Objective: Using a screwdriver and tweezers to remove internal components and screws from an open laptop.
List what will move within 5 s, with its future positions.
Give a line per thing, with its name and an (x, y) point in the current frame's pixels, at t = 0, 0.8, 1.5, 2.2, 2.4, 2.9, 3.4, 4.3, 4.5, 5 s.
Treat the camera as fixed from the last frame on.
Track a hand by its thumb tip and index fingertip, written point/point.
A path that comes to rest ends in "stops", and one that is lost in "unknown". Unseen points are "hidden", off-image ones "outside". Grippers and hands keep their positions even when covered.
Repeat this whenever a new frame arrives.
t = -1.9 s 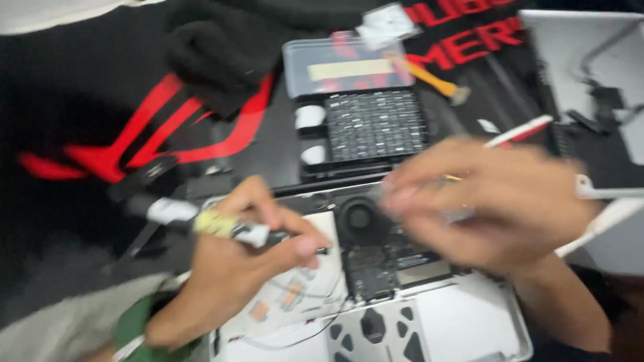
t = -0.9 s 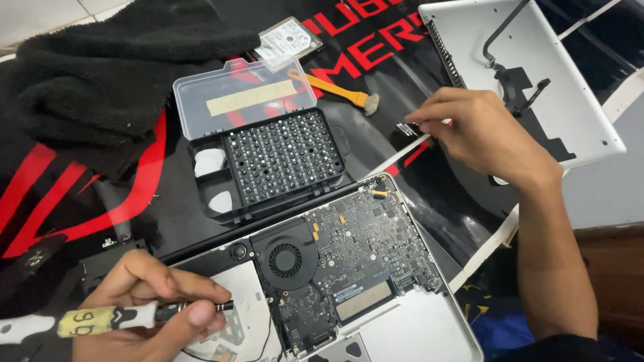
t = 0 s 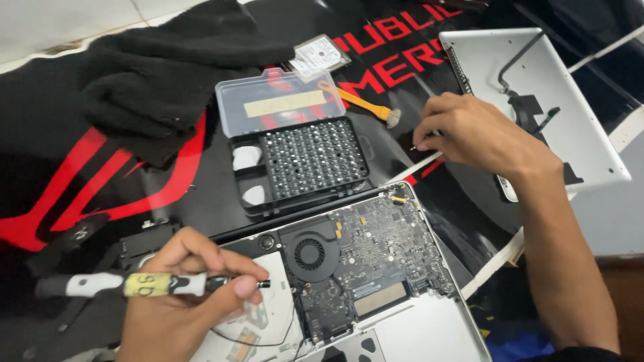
white and black screwdriver with yellow label: (148, 285) (127, 300) (139, 296) (232, 234) (256, 208) (268, 212) (273, 211) (290, 233) (267, 236) (270, 238)
small silver screwdriver bit: (414, 149) (264, 247) (250, 269) hidden hidden hidden hidden hidden hidden hidden
left hand: (252, 278)/(214, 278) (225, 277)/(205, 278) (242, 281)/(215, 278) (285, 290)/(265, 273) (302, 273)/(271, 262) (270, 258)/(271, 228) (270, 252)/(277, 228) (272, 277)/(267, 251) (271, 266)/(280, 245) (276, 266)/(261, 242)
right hand: (427, 143)/(418, 146) (275, 252)/(274, 246) (267, 276)/(263, 243) (288, 258)/(258, 106) (231, 230)/(187, 119) (246, 224)/(238, 158) (238, 223)/(255, 162) (290, 225)/(342, 219) (303, 214)/(267, 235) (250, 222)/(284, 202)

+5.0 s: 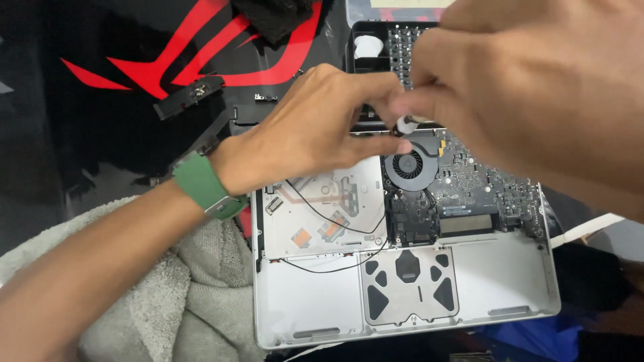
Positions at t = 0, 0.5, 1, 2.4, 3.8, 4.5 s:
white and black screwdriver with yellow label: (413, 121) (432, 131) (427, 83) outside outside outside
left hand: (410, 150)/(402, 123) (395, 145)/(397, 125) (401, 145)/(393, 128) (371, 63)/(358, 47) outside outside
right hand: (396, 99)/(439, 85) (409, 120)/(416, 75) unknown

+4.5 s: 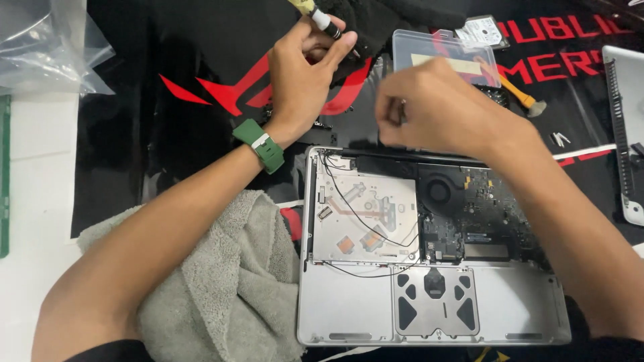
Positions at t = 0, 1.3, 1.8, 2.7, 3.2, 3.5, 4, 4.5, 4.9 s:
white and black screwdriver with yellow label: (305, 6) (536, 59) (528, 69) (481, 175) (470, 171) stops
black laptop speaker module: (380, 168) (395, 170) (400, 169) (430, 168) (427, 166) (436, 156) (419, 179) (402, 167) (399, 171)
thin black antenna cable: (364, 223) (364, 223) (364, 223) (364, 223) (364, 223) (364, 223) (378, 227) (394, 230) (392, 226)
thin black wire with connector: (370, 276) (370, 276) (370, 276) (370, 276) (370, 276) (370, 276) (367, 247) (355, 236) (360, 243)
left hand: (353, 35)/(343, 34) (384, 178)/(390, 155) (388, 167)/(393, 161) (429, 161)/(448, 176) (424, 157)/(442, 170) (427, 150)/(445, 151) (441, 239)/(416, 212) (423, 208)/(403, 214) (414, 220)/(411, 222)
right hand: (395, 127)/(393, 129) (514, 58)/(496, 85) (506, 64)/(486, 87) (480, 196)/(486, 178) (432, 213)/(436, 214) (456, 204)/(456, 205) (467, 196)/(469, 191) (418, 223)/(413, 216) (426, 197)/(427, 216)

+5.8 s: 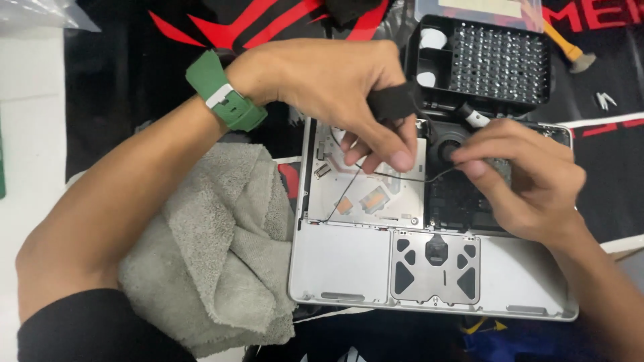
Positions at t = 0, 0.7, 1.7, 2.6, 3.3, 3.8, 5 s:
black laptop speaker module: (394, 102) (264, 112) (242, 176) (216, 138) (267, 107) (232, 121) (274, 128)
thin black antenna cable: (397, 177) hidden (305, 94) (336, 90) stops
thin black wire with connector: (344, 193) (324, 245) hidden hidden hidden (334, 194) (334, 194)
left hand: (407, 173)/(402, 171) (321, 133)/(323, 145) (300, 211)/(295, 188) (258, 136)/(277, 139) (300, 104)/(280, 121) (246, 135)/(209, 100) (325, 175)/(303, 181)
right hand: (466, 160)/(459, 156) (393, 224)/(376, 215) (341, 80)/(339, 81) (315, 233)/(302, 203) (510, 157)/(519, 114) (404, 231)/(400, 150) (491, 135)/(503, 98)

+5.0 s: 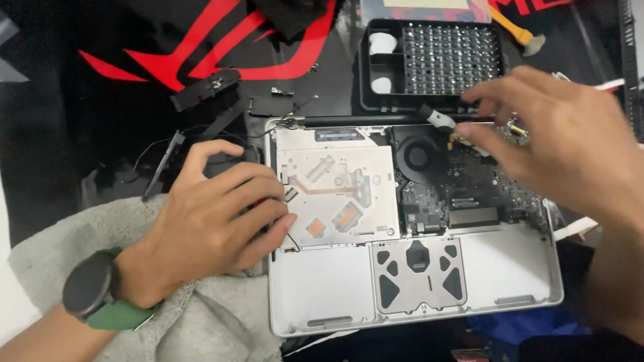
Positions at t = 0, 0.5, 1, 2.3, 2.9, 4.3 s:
white and black screwdriver with yellow label: (461, 134) (511, 115) (450, 131) (438, 167) (431, 179) (322, 18)
small silver screwdriver bit: hidden hidden (412, 179) hidden hidden (404, 113)
left hand: (294, 206)/(273, 215) (298, 204)/(277, 214) (299, 204)/(278, 214) (424, 196)/(420, 176) (420, 196)/(424, 178) (387, 86)/(381, 63)
right hand: (460, 135)/(466, 95) (512, 113)/(546, 39) (460, 131)/(515, 52) (431, 181)/(436, 149) (471, 176)/(436, 160) (400, 140)/(400, 130)

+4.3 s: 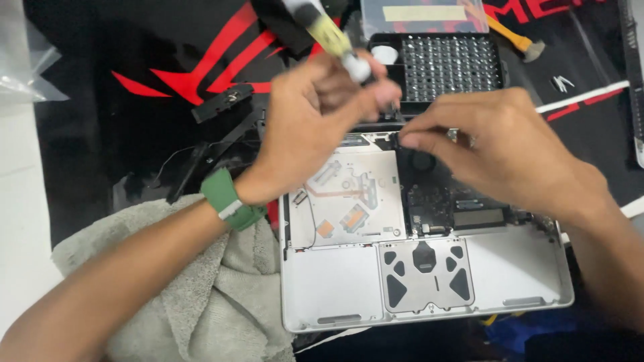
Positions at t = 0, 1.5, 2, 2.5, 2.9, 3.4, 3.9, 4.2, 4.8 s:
white and black screwdriver with yellow label: (329, 36) (295, 42) (298, 43) (310, 17) (476, 175) (526, 233) (520, 185) stops
small silver screwdriver bit: (399, 116) hidden hidden (363, 112) (385, 135) (408, 160) (429, 181) (431, 179) (438, 182)
left hand: (388, 94)/(383, 74) (340, 86)/(338, 80) (342, 87)/(340, 83) (351, 70)/(348, 65) (439, 228)/(437, 186) (367, 260)/(362, 201) (360, 250)/(348, 167) (362, 248)/(350, 170) (339, 229)/(336, 187)

